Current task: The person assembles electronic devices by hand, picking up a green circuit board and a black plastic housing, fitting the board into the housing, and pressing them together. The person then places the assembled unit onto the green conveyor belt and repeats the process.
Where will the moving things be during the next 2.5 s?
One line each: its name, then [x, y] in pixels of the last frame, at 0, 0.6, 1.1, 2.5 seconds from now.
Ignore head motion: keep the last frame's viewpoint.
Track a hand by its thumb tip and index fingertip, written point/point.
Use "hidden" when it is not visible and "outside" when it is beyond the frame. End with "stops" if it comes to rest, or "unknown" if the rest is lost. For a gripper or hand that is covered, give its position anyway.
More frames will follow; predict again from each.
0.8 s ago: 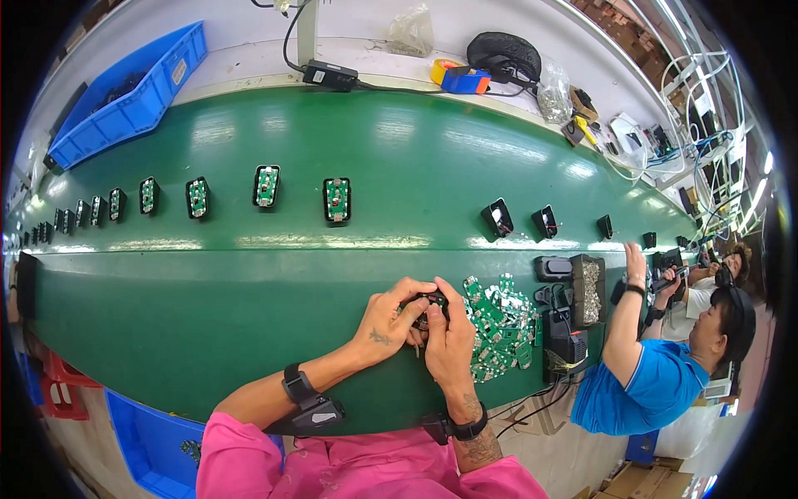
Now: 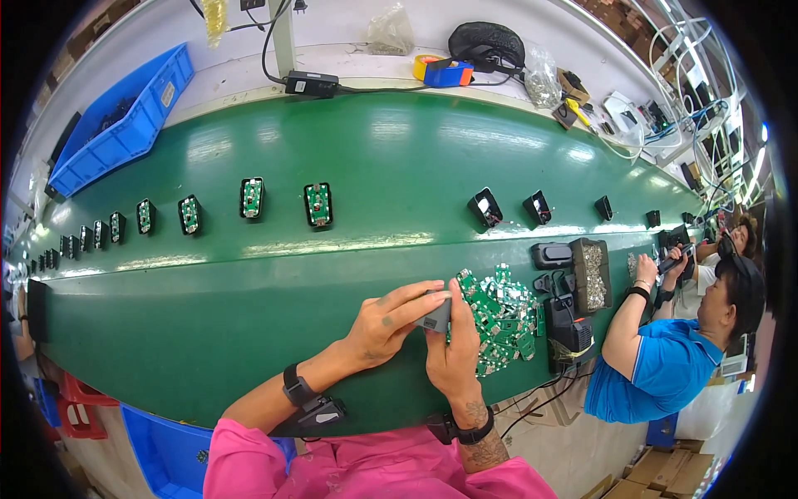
black housing with green circuit board: [435, 312] [424, 307] [417, 313] [377, 194]
black housing with green circuit board: [318, 205] [318, 205] [318, 205] [393, 289]
left hand: [416, 318]/[440, 294] [412, 285]/[417, 315] [423, 324]/[423, 303] [390, 313]/[372, 255]
right hand: [432, 320]/[456, 280] [412, 329]/[439, 290] [412, 336]/[433, 304] [409, 365]/[418, 337]

